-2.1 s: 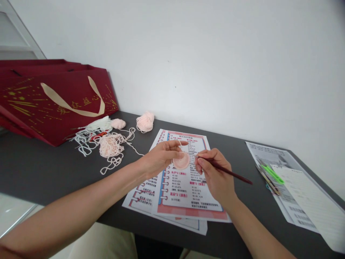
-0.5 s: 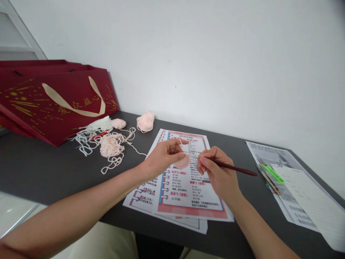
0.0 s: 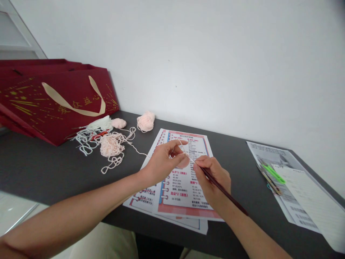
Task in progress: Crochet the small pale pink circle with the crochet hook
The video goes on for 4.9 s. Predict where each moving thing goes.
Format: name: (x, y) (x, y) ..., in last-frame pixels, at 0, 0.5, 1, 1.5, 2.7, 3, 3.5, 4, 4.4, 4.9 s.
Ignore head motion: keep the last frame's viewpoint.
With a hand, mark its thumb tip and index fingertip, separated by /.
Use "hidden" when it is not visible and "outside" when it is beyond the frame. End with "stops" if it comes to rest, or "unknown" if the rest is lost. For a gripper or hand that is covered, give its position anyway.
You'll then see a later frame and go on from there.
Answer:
dark red crochet hook: (217, 184) (204, 188) (215, 186) (212, 188) (203, 188) (220, 168) (225, 168) (223, 164) (222, 164) (224, 180)
small pale pink crocheted circle: (182, 161) (185, 166) (183, 158) (181, 156) (184, 165) (183, 162) (178, 162) (175, 166) (183, 160) (183, 161)
left hand: (186, 154)/(189, 147) (192, 161)/(193, 150) (185, 153)/(189, 147) (184, 152)/(183, 155) (191, 158)/(193, 149) (189, 156)/(192, 146) (184, 157)/(191, 148) (184, 164)/(192, 157) (189, 155)/(191, 146) (189, 154)/(189, 144)
right hand: (195, 167)/(196, 170) (191, 171)/(184, 172) (195, 167)/(194, 169) (194, 170)/(193, 172) (192, 169)/(188, 172) (197, 160)/(200, 161) (200, 161)/(204, 161) (205, 164)/(209, 164) (202, 158)/(206, 160) (198, 164)/(200, 168)

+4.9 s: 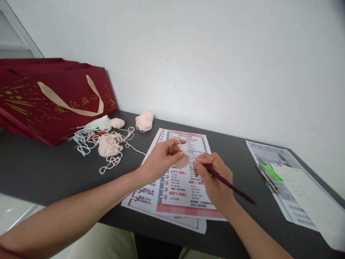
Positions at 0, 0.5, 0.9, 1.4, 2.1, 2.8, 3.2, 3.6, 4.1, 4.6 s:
dark red crochet hook: (222, 179) (204, 185) (201, 189) (215, 182) (199, 188) (223, 165) (224, 167) (220, 159) (224, 166) (209, 190)
small pale pink crocheted circle: (181, 160) (183, 165) (182, 161) (180, 157) (184, 165) (179, 161) (174, 165) (179, 162) (181, 161) (182, 161)
left hand: (187, 153)/(187, 144) (191, 160)/(191, 149) (187, 154)/(187, 143) (183, 151)/(187, 147) (191, 159)/(190, 147) (184, 156)/(189, 145) (181, 159)/(189, 152) (185, 159)/(192, 150) (188, 154)/(188, 144) (185, 154)/(186, 144)
right hand: (197, 164)/(198, 167) (191, 168)/(187, 172) (189, 171)/(187, 175) (192, 166)/(194, 168) (188, 169)/(186, 173) (199, 158)/(202, 158) (199, 165)/(203, 164) (204, 159)/(209, 160) (200, 159)/(204, 162) (192, 170)/(192, 172)

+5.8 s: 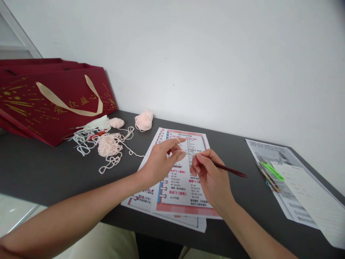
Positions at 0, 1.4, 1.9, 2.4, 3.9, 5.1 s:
dark red crochet hook: (217, 165) (222, 165) (223, 166) (220, 162) (196, 191) (214, 172)
small pale pink crocheted circle: (180, 155) (179, 159) (171, 165) (179, 157) (181, 161) (182, 163)
left hand: (183, 152)/(187, 147) (183, 153)/(188, 143) (179, 160)/(189, 153) (185, 151)/(187, 141) (187, 155)/(187, 143) (190, 157)/(188, 142)
right hand: (198, 154)/(201, 162) (198, 157)/(201, 158) (198, 166)/(201, 164) (199, 156)/(202, 158) (187, 168)/(183, 174) (192, 160)/(194, 162)

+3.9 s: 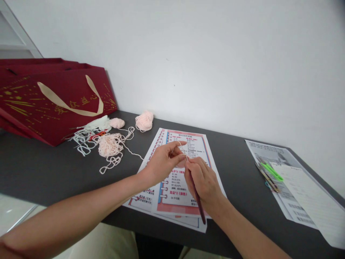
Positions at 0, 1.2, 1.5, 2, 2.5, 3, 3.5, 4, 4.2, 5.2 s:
dark red crochet hook: (196, 191) (214, 172) (204, 188) (222, 164) (221, 162) (222, 166) (209, 183) (195, 187) (203, 189) (201, 188)
small pale pink crocheted circle: (181, 161) (183, 163) (184, 165) (177, 159) (174, 164) (180, 158) (181, 161) (180, 160) (180, 156) (183, 164)
left hand: (188, 155)/(188, 144) (190, 157)/(189, 143) (191, 159)/(192, 149) (183, 156)/(189, 145) (182, 161)/(190, 153) (186, 152)/(188, 143) (184, 155)/(187, 147) (186, 155)/(187, 144) (183, 152)/(185, 140) (191, 158)/(193, 148)
right hand: (187, 168)/(184, 175) (192, 161)/(194, 163) (191, 169)/(188, 171) (199, 158)/(202, 159) (203, 161)/(207, 161) (198, 157)/(202, 160) (191, 165)/(190, 168) (187, 168)/(184, 174) (189, 170)/(187, 174) (189, 169)/(186, 171)

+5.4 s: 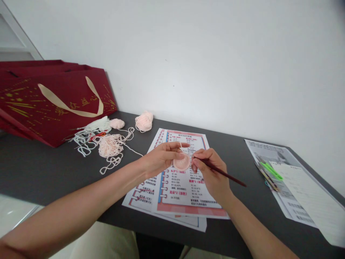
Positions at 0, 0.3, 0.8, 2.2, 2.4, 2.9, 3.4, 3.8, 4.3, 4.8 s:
dark red crochet hook: (217, 169) (221, 165) (223, 166) (202, 182) (201, 186) (216, 176) (219, 166) (208, 185) (220, 166) (222, 164)
small pale pink crocheted circle: (182, 161) (178, 160) (173, 163) (181, 163) (183, 164) (180, 156) (179, 155) (184, 165) (179, 158) (174, 161)
left hand: (187, 156)/(190, 145) (183, 155)/(188, 145) (180, 158)/(187, 150) (187, 158)/(189, 152) (188, 160)/(190, 150) (182, 151)/(185, 140) (182, 151)/(182, 154) (191, 159)/(191, 145) (184, 153)/(188, 143) (181, 156)/(188, 148)
right hand: (194, 161)/(196, 161) (197, 159)/(199, 160) (199, 165)/(201, 164) (189, 166)/(186, 170) (188, 169)/(183, 171) (194, 160)/(195, 165) (196, 158)/(200, 163) (190, 165)/(190, 168) (196, 157)/(199, 158) (198, 161)/(201, 160)

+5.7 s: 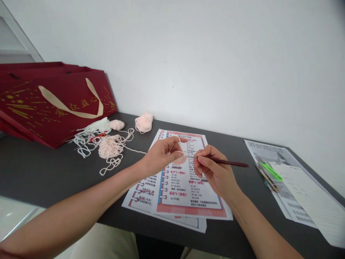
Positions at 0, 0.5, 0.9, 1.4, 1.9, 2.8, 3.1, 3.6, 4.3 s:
dark red crochet hook: (218, 161) (220, 179) (203, 183) (194, 189) (216, 177) (196, 188) (217, 165) (221, 166) (216, 161)
small pale pink crocheted circle: (180, 158) (180, 159) (181, 164) (179, 161) (179, 155) (182, 164) (179, 160) (174, 162) (179, 159)
left hand: (184, 154)/(188, 143) (184, 153)/(185, 142) (188, 158)/(187, 145) (185, 155)/(185, 142) (182, 153)/(187, 152) (189, 158)/(190, 146) (185, 155)/(188, 143) (181, 158)/(188, 148) (185, 154)/(187, 144)
right hand: (199, 157)/(204, 160) (194, 163)/(196, 166) (189, 167)/(186, 168) (186, 169)/(182, 175) (193, 161)/(195, 165) (186, 170)/(183, 172) (195, 158)/(198, 159) (198, 162)/(201, 161) (199, 156)/(202, 159)

